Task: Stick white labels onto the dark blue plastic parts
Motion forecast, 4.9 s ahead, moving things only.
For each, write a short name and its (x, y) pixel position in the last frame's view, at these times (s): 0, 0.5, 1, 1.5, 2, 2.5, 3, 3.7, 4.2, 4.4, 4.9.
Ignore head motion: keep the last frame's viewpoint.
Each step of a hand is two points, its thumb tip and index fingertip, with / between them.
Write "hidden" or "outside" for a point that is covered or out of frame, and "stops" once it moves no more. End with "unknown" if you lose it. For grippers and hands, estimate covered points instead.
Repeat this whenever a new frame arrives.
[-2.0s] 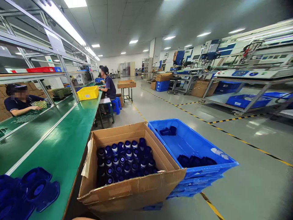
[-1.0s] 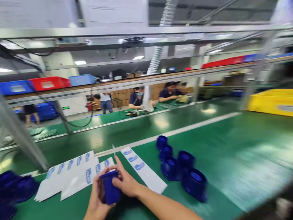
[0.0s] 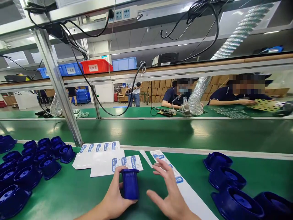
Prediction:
white and blue printed label: (146, 158) (149, 167) (146, 175) (143, 177) (139, 185) (139, 187) stops
left hand: (136, 203)/(127, 171) (137, 205)/(130, 172) (131, 194)/(128, 169) (130, 193)/(126, 168) (134, 196)/(128, 169) stops
right hand: (149, 189)/(151, 168) (159, 175)/(156, 174) (151, 179)/(153, 184) (147, 177)/(150, 185) (143, 182)/(146, 192) (142, 184)/(146, 193) stops

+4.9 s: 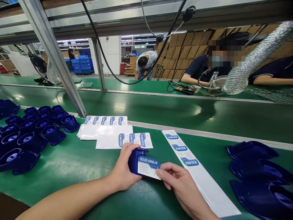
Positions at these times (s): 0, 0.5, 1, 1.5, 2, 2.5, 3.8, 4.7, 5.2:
white and blue printed label: (149, 167) (149, 168) (149, 167) (149, 169) (156, 165) (150, 169) (149, 167) (149, 168) (151, 166)
right hand: (156, 168)/(157, 174) (155, 167)/(156, 173) (155, 167)/(156, 173) (156, 168)/(158, 174) (164, 167)/(167, 175) (156, 168)/(160, 176) (155, 168)/(158, 174) (155, 168)/(159, 175) (158, 168)/(161, 173)

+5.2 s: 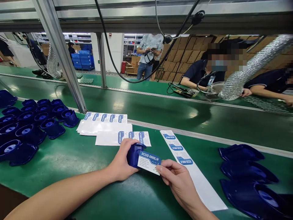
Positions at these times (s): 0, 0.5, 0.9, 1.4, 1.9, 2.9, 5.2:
dark blue plastic part: (136, 155) (137, 159) (137, 159) (137, 159) (137, 159) (137, 160) (145, 155)
white and blue printed label: (149, 163) (148, 165) (148, 165) (148, 165) (148, 165) (147, 165) (148, 154)
right hand: (156, 164)/(158, 170) (155, 166)/(159, 174) (155, 166)/(158, 174) (154, 165)/(158, 173) (154, 166)/(158, 173) (155, 159)/(161, 173) (153, 180)/(150, 151)

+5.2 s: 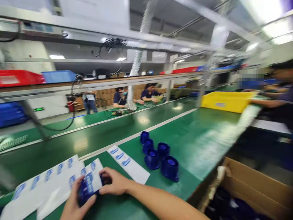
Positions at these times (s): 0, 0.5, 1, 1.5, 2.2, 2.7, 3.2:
dark blue plastic part: (91, 185) (92, 193) (93, 195) (92, 204) (95, 201) (93, 204) (93, 202)
white and blue printed label: (93, 182) (95, 190) (95, 193) (95, 203) (96, 200) (95, 206) (95, 202)
right hand: (99, 202)/(97, 178) (95, 204)/(92, 186) (95, 204)/(93, 183) (96, 192)/(95, 191) (90, 218)/(96, 196) (90, 191)/(95, 197) (90, 219)/(91, 200)

